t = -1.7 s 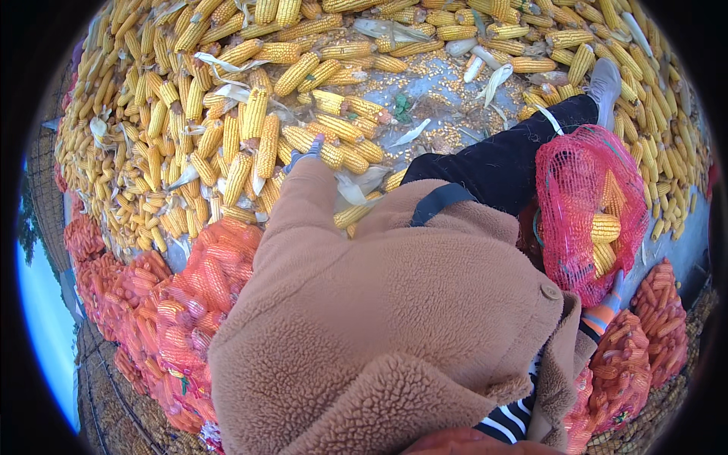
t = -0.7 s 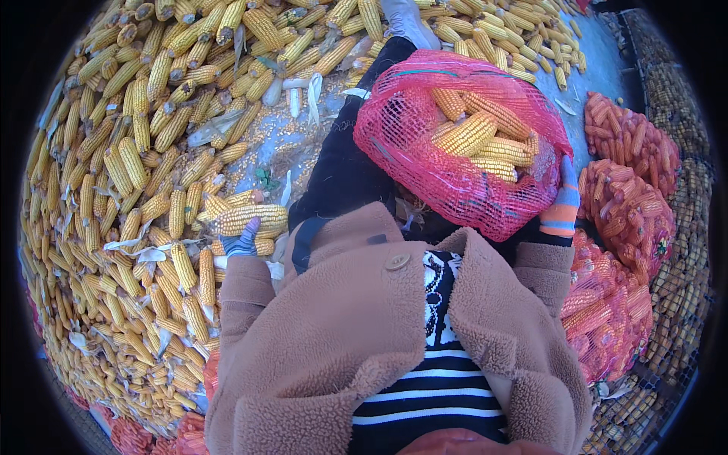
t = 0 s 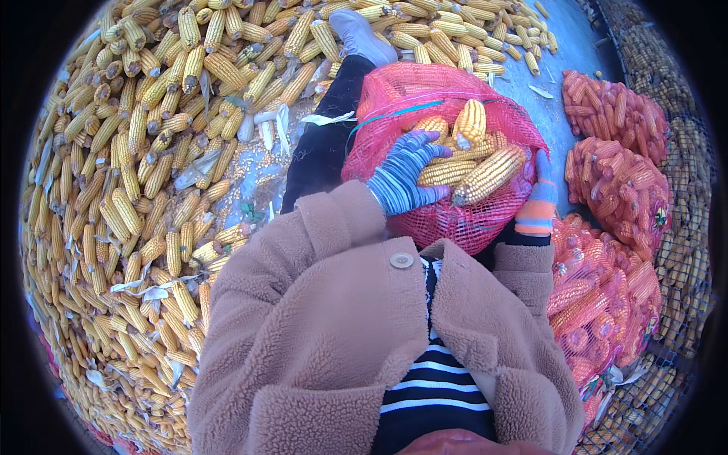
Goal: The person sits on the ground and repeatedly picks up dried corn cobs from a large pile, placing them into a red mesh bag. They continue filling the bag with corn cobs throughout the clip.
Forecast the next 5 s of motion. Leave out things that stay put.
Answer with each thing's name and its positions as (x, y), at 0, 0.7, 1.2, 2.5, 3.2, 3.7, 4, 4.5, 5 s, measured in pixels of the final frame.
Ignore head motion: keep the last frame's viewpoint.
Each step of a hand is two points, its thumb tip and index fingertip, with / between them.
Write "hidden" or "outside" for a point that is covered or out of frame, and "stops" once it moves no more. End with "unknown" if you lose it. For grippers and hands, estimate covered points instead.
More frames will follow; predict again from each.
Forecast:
red mesh bag: (446, 154) (453, 158) (445, 120) (440, 135) (442, 136) (442, 134) (443, 139) (442, 153) (437, 148)
orange-yellow corn cob: hidden hidden hidden (220, 297) (216, 269) (221, 262) (226, 257) (243, 258) (234, 166)
left hand: (444, 187)/(447, 145) (414, 123)/(379, 93) (343, 20)/(351, 20) (223, 296)/(213, 312) (225, 259)/(216, 277) (236, 249)/(221, 267) (242, 249)/(224, 265) (237, 249)/(218, 260) (226, 189)/(207, 159)
right hand: (542, 153)/(528, 141) (547, 152)/(534, 142) (547, 143)/(535, 132) (527, 146)/(516, 138) (519, 145)/(501, 144) (517, 147)/(504, 144) (521, 149)/(508, 145) (550, 163)/(549, 152) (534, 162)/(542, 146)

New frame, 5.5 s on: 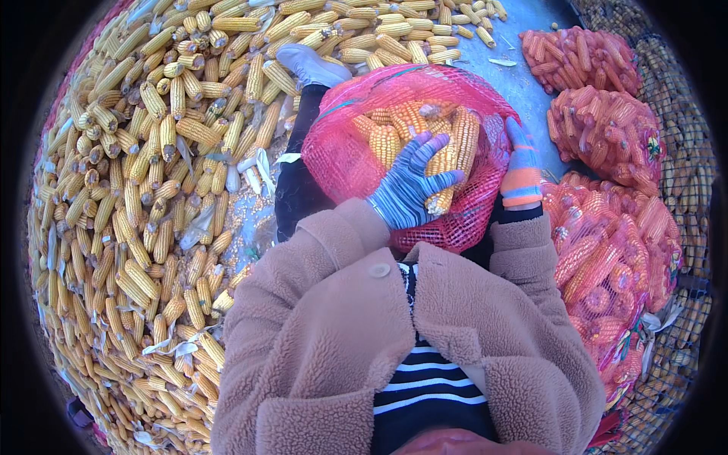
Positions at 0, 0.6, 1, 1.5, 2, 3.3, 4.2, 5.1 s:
red mesh bag: (409, 154) (420, 150) (419, 151) (405, 143) (405, 135) (415, 152) (406, 144) (401, 149)
orange-yellow corn cob: (441, 173) (459, 126) (445, 108) (445, 108) (445, 108) (445, 108) hidden hidden
yellow corn cob: (213, 349) (213, 349) (213, 349) (213, 349) (211, 343) (423, 139) (429, 133) (411, 143)
left hand: (445, 201)/(463, 171) (439, 132)/(460, 110) (417, 103)/(408, 88) (246, 228)/(239, 218) (231, 348)/(210, 356) (436, 161)/(429, 125) (430, 111)/(402, 92) (239, 296)/(240, 301)
right hand: (503, 136)/(504, 115) (507, 134)/(507, 117) (515, 134)/(514, 118) (489, 151)/(481, 127) (496, 138)/(483, 115) (503, 127)/(491, 119) (488, 152)/(490, 134) (457, 160)/(456, 144)

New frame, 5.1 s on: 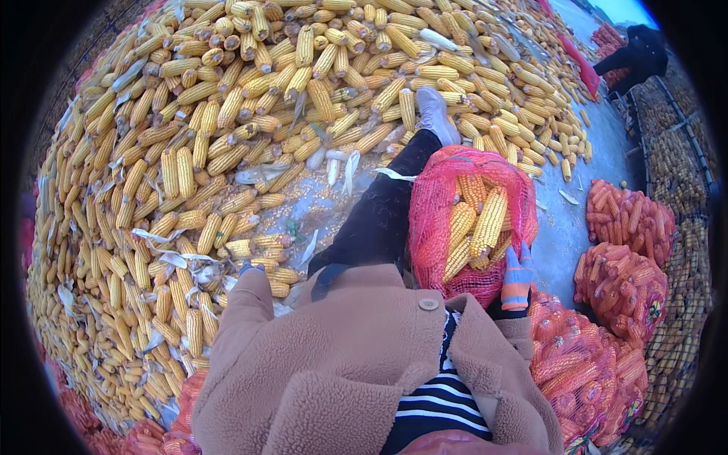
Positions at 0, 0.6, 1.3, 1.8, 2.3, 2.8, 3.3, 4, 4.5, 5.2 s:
corn cob with pale husk: hidden (241, 289) (504, 233) (556, 266) (533, 232) (529, 257) (527, 248) (526, 226) (496, 222) (506, 232)
pale dried corn husk: hidden (239, 286) (484, 241) (534, 271) (515, 275) (513, 299) (513, 279) (495, 281) (467, 278) (493, 284)
left hand: (253, 254)/(250, 259) (260, 286)/(251, 291) (455, 248)/(479, 215) (525, 287)/(539, 252) (538, 237)/(532, 236) (524, 277)/(528, 250) (540, 263)/(537, 239) (543, 242)/(533, 224) (515, 218)/(506, 215) (511, 243)/(521, 219)
right hand: (510, 253)/(515, 241) (524, 253)/(520, 239) (518, 232)/(540, 212) (573, 269)/(570, 257) (561, 261)/(556, 250) (545, 259)/(533, 240) (552, 257)/(544, 254) (495, 267)/(495, 241) (467, 270)/(468, 260) (485, 285)/(478, 277)

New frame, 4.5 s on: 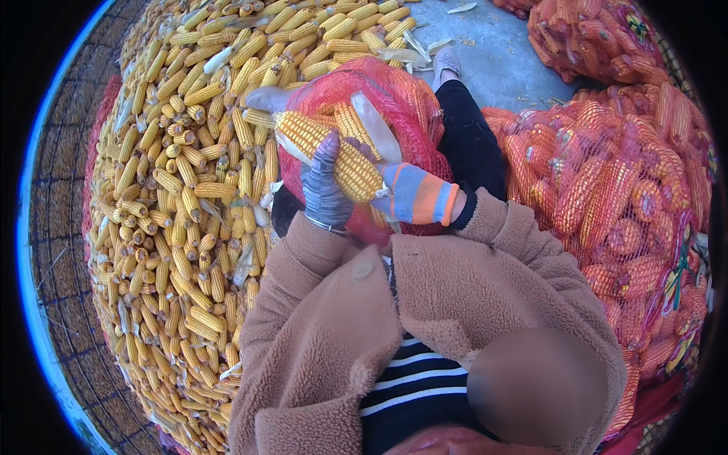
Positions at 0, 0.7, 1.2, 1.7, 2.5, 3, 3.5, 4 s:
corn cob with pale husk: (330, 156) (314, 175) (339, 233) (367, 209) (394, 205) (392, 188) (396, 217) (393, 204)
pale dried corn husk: (384, 207) (392, 199) (396, 201) (388, 176) (397, 120) (422, 56) (475, 78) (388, 139)
left hand: (329, 138)/(339, 133) (315, 186)/(322, 140) (302, 210)/(364, 190) (384, 217)/(382, 182) (410, 203)/(415, 165) (389, 177)/(402, 153) (380, 228)/(423, 202) (357, 171)/(381, 148)
right hand: (375, 204)/(370, 193) (375, 216)/(380, 205) (400, 233)/(391, 193) (390, 203)/(391, 141) (379, 151)/(367, 134) (395, 69)/(402, 91) (430, 86)/(409, 102) (345, 174)/(343, 124)

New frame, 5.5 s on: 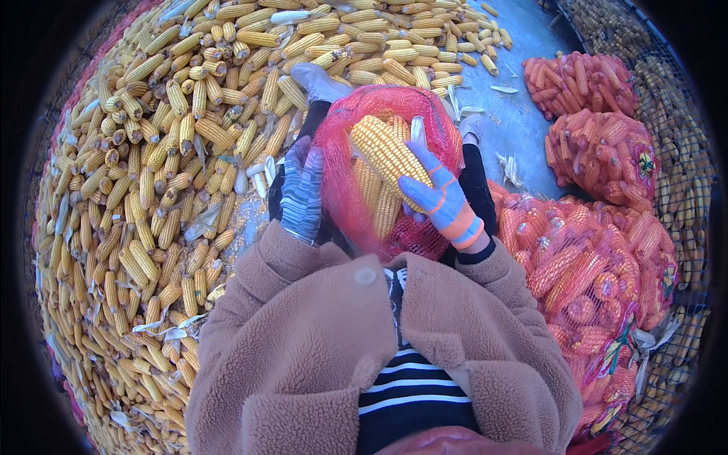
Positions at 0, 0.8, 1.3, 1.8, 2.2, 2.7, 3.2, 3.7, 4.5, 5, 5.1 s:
red mesh bag: (387, 171) (404, 157) (369, 157) (373, 154) (438, 164) (409, 160) (409, 161) (401, 167) (397, 161) stops
corn cob with pale husk: (390, 156) (411, 151) (438, 160) stops
left hand: (319, 149)/(316, 142) (346, 105)/(357, 101) (303, 103)/(328, 95) (300, 115)/(321, 110) (368, 116)/(383, 106) (300, 119)/(317, 111) (319, 122)/(346, 110) (316, 137)/(335, 127) (311, 136)/(328, 127) unknown
right hand: (401, 187)/(404, 152) (400, 120)/(399, 96) (428, 155)/(461, 135) (468, 150)/(461, 143) (552, 161)/(548, 151) (534, 147)/(534, 135) (410, 150)/(393, 136) (399, 206)/(383, 199) (399, 176)/(388, 170) (399, 157)/(394, 131) (420, 151)/(418, 128)

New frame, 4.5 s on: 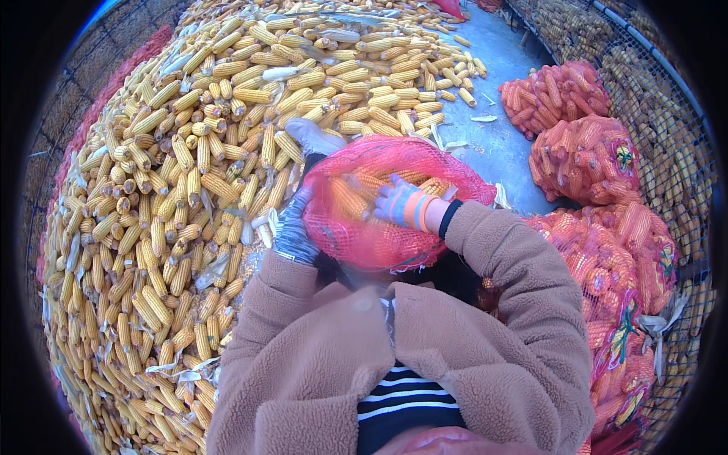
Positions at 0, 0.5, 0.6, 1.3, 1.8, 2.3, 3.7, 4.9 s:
red mesh bag: (389, 202) (387, 203) (387, 203) (385, 204) (382, 192) (398, 189) stops
right hand: (392, 216)/(382, 212) (388, 199)/(382, 176) (405, 191)/(402, 171) (398, 258)/(386, 231) (408, 150)/(404, 137) (484, 167)/(509, 153) (515, 174)/(497, 154) (482, 176)/(485, 167)

